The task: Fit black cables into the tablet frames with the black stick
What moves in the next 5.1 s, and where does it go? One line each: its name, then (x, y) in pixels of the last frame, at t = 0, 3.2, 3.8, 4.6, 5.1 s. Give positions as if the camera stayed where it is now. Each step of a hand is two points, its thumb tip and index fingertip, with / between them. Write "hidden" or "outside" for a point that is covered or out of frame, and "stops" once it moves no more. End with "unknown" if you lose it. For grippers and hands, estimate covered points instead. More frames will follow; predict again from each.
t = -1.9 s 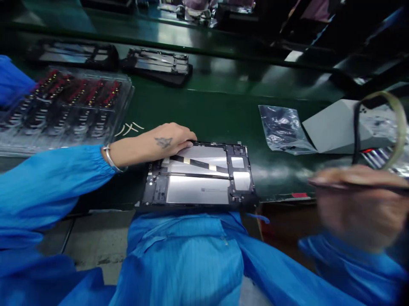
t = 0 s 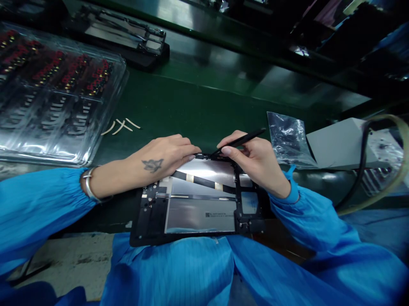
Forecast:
black stick tweezers: (238, 142) hidden (238, 138) (223, 145) (225, 137)
thin black flex cable: hidden hidden (206, 124) (198, 136) (197, 127)
cream adhesive backing strip: hidden hidden (206, 124) (196, 126) (197, 126)
left hand: (193, 157)/(200, 155) (36, 31)/(56, 41) (215, 190)/(220, 183) (191, 135)/(183, 142) (161, 134)/(168, 129)

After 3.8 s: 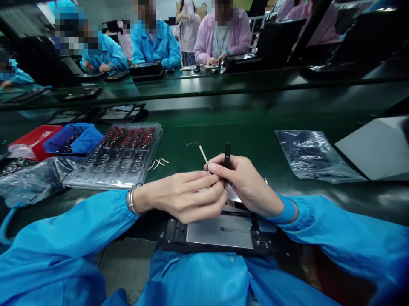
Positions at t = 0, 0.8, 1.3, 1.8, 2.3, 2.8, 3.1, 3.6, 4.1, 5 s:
black stick tweezers: (227, 160) (222, 166) (222, 160) (220, 164) (221, 162) (219, 168) (219, 165) (220, 162) (220, 169) (219, 169)
thin black flex cable: (203, 155) (202, 162) (201, 157) (207, 165) (200, 159) (208, 169) (199, 162) (201, 162) (205, 172) (202, 170)
left hand: (217, 201)/(221, 195) (195, 163)/(192, 168) (179, 164)/(184, 161) (201, 164)/(196, 171) (184, 166)/(184, 163) (205, 171)/(198, 177) (160, 152)/(161, 155) (162, 156)/(169, 149) (202, 172)/(200, 172) (190, 165)/(190, 168)
right hand: (206, 165)/(207, 169) (207, 167)/(205, 171) (206, 167)/(206, 169) (207, 167)/(205, 171) (206, 168)/(205, 170) (208, 172)/(208, 177) (207, 171)/(206, 174) (207, 170)/(206, 171) (209, 172)/(206, 177) (208, 173)/(206, 177)

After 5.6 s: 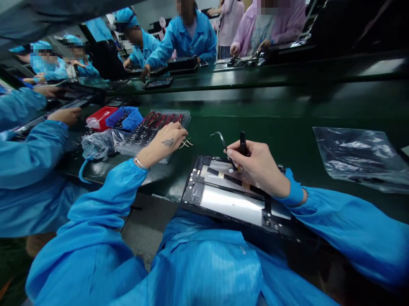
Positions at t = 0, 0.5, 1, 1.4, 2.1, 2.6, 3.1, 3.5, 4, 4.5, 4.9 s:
black stick tweezers: (243, 146) (250, 141) (260, 136) (261, 140) hidden hidden (263, 142) (255, 143) (261, 146) (279, 168) (276, 169)
thin black flex cable: (223, 141) (225, 138) (234, 139) (234, 140) hidden hidden (234, 145) (230, 132) (233, 143) (250, 171) (249, 171)
left hand: (185, 138)/(189, 138) (235, 149)/(225, 159) (232, 141)/(231, 138) (230, 138)/(230, 141) (158, 197)/(160, 196) (163, 202)/(167, 198) (229, 147)/(219, 156) (237, 131)/(231, 139) (216, 143)/(220, 141) (223, 156)/(228, 156) (226, 170)/(235, 166)
right hand: (226, 150)/(226, 153) (229, 144)/(227, 142) (233, 139)/(234, 147) (233, 143)/(233, 149) unknown

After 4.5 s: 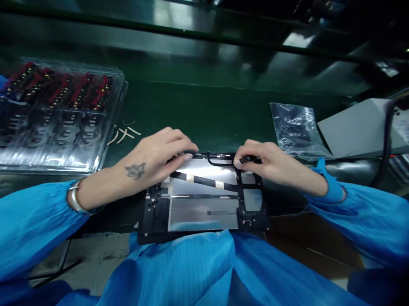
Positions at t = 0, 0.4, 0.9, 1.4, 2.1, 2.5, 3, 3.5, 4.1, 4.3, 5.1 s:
tablet frame with black screen: (204, 196) (204, 196) (204, 196) (204, 196) (204, 196) (204, 196) (205, 197) (205, 190) (215, 169) (220, 178) (265, 148)
black stick tweezers: (251, 159) (247, 159) (245, 159) (251, 159) (242, 160) (241, 160) (240, 186) (238, 241) (257, 204) (360, 203) (358, 161)
thin black flex cable: (220, 164) (220, 165) (220, 165) (221, 165) (221, 165) (224, 164) (225, 162) (224, 157) (225, 121) hidden hidden
left hand: (190, 156)/(196, 152) (195, 170)/(204, 161) (195, 170)/(203, 167) (194, 169)/(206, 164) (193, 168)/(208, 161) (200, 164)/(215, 161) (215, 158)/(229, 153) (225, 151)/(228, 148) (227, 120)/(236, 104) (235, 109)/(228, 104) (227, 114)/(198, 146)
right hand: (236, 164)/(235, 168) (234, 163)/(234, 167) (233, 163)/(233, 167) (235, 162)/(237, 167) (237, 164)/(240, 169) (236, 163)/(243, 169) (302, 303)/(211, 242) (219, 246)/(211, 230) (233, 212)/(218, 209) (279, 197)/(283, 197) (316, 141)/(311, 114)

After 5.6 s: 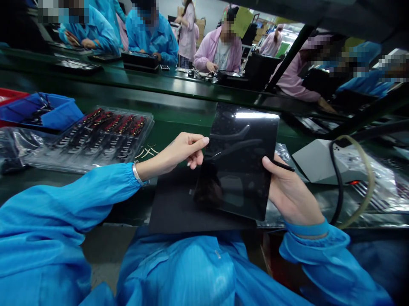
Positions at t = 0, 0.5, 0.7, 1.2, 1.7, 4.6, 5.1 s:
tablet frame with black screen: (238, 162) (196, 193) (203, 203) (185, 201) (202, 149) (205, 112) (205, 112)
black stick tweezers: (282, 166) (237, 201) (224, 213) (204, 211) (220, 170) (313, 182) (311, 181)
right hand: (263, 156)/(260, 144) (217, 210)/(207, 198) (210, 220)/(203, 210) (191, 235)/(190, 217) (210, 184)/(204, 174) (302, 176)/(296, 176) (297, 176)/(294, 176)

